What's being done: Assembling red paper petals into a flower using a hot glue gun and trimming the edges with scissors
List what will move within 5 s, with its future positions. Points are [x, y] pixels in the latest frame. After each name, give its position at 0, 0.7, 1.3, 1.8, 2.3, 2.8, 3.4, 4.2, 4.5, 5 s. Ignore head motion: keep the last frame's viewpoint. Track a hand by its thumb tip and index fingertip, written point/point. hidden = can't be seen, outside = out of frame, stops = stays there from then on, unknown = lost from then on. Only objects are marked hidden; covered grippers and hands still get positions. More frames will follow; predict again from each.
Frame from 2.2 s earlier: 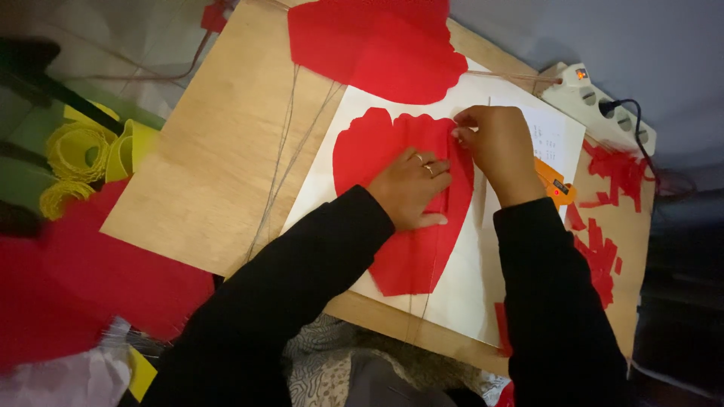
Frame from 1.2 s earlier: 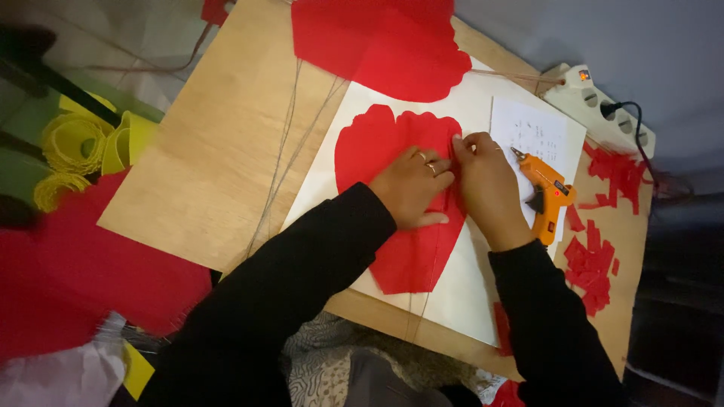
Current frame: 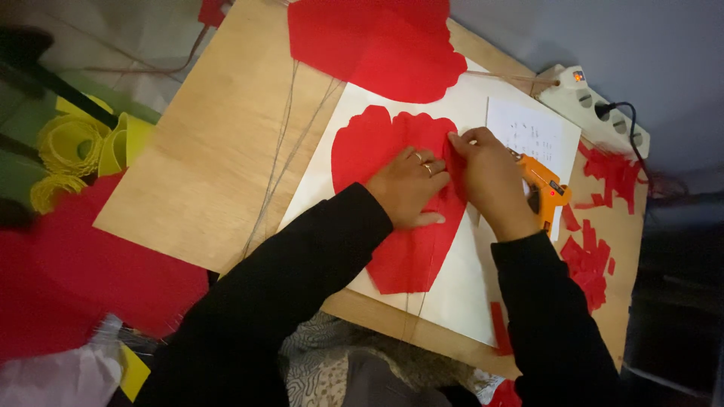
narrow red paper strip: [449, 155] [450, 156] [451, 153] [453, 153] [454, 153] [443, 140] [466, 140] [469, 122] [456, 101] [454, 101]
left hand: [442, 222]/[444, 179] [444, 221]/[444, 180] [445, 220]/[446, 178] [440, 219]/[440, 179] [437, 151]/[453, 141] [433, 150]/[448, 129] [450, 165]/[462, 134] [450, 134]/[460, 125] [453, 163]/[461, 109] [450, 171]/[458, 109]
right hand: [462, 156]/[450, 140] [477, 155]/[455, 146] [469, 152]/[458, 147] [475, 168]/[458, 150] [454, 196]/[453, 171] [443, 205]/[445, 179] [478, 146]/[476, 142] [554, 211]/[559, 230] [539, 213]/[549, 224] [549, 216]/[544, 229]

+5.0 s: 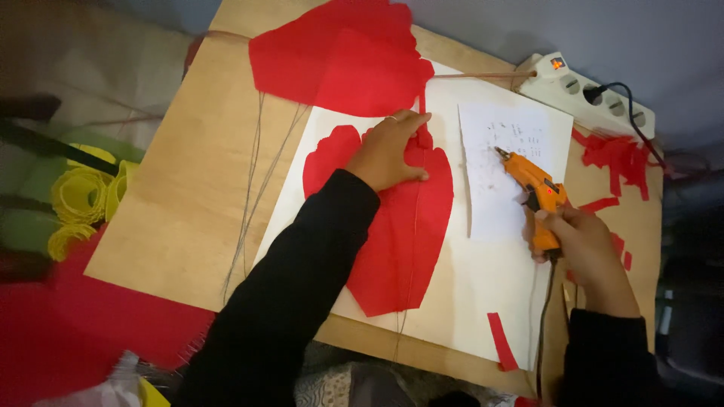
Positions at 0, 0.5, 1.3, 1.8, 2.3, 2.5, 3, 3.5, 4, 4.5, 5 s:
orange hot glue gun: [540, 190] [564, 185] [482, 161] [477, 157] [477, 158] [478, 159] [482, 162] [486, 167] stops
left hand: [428, 178]/[428, 115] [426, 178]/[428, 114] [419, 180]/[425, 118] [432, 186]/[430, 115] [431, 187]/[430, 117] [430, 186]/[427, 114] [430, 186]/[428, 114] [430, 191]/[429, 115] stops
right hand: [538, 214]/[536, 229] [561, 221]/[521, 208] [467, 163]/[467, 187] [464, 165]/[463, 192] [466, 169]/[466, 198] [466, 168]/[465, 195] [470, 173]/[467, 204] [474, 179]/[471, 210] [474, 179]/[472, 213] [472, 182]/[469, 215] [472, 184]/[473, 220]

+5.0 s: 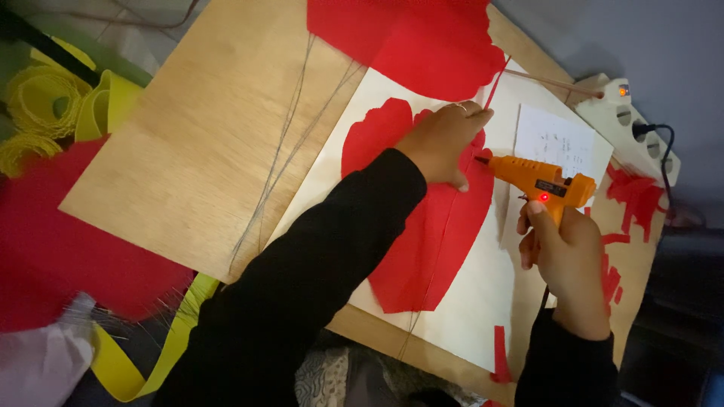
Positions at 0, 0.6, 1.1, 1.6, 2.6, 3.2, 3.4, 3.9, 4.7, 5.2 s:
orange hot glue gun: [545, 189] [536, 191] [536, 192] [533, 195] [535, 203] [529, 205] [527, 206] [527, 206] stops
right hand: [534, 201]/[522, 238] [528, 199]/[517, 243] [528, 201]/[519, 239] [526, 204]/[517, 244] [529, 213]/[520, 253] [525, 217]/[518, 254] [522, 214]/[517, 259] [521, 217]/[518, 260] [520, 220]/[517, 267] [519, 221]/[517, 267]

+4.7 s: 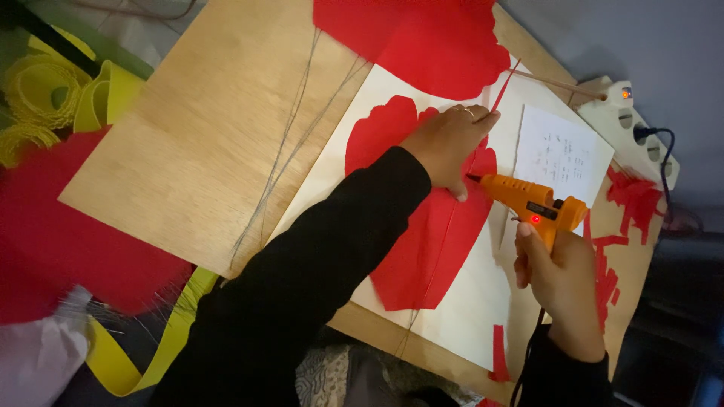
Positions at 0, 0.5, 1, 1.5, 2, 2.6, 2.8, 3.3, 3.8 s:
orange hot glue gun: [536, 210] [535, 212] [537, 216] [538, 218] [568, 208] [602, 215] stops
narrow red paper strip: [501, 94] [502, 94] [501, 95] [502, 97] [505, 94] [507, 97] [513, 101] [501, 149] [478, 173]
left hand: [462, 204]/[495, 112] [463, 205]/[496, 112] [460, 208]/[497, 113] [459, 209]/[497, 113] [458, 210]/[498, 113] [456, 209]/[507, 114] [453, 206]/[510, 115] [452, 205]/[522, 97] [454, 200]/[526, 106]
right hand: [524, 220]/[520, 268] [523, 222]/[519, 268] [525, 228]/[520, 273] [526, 231]/[523, 269] [574, 218]/[547, 212] [545, 157]/[560, 129] [498, 146]/[518, 114] [492, 173]/[507, 144] [475, 203]/[472, 188]

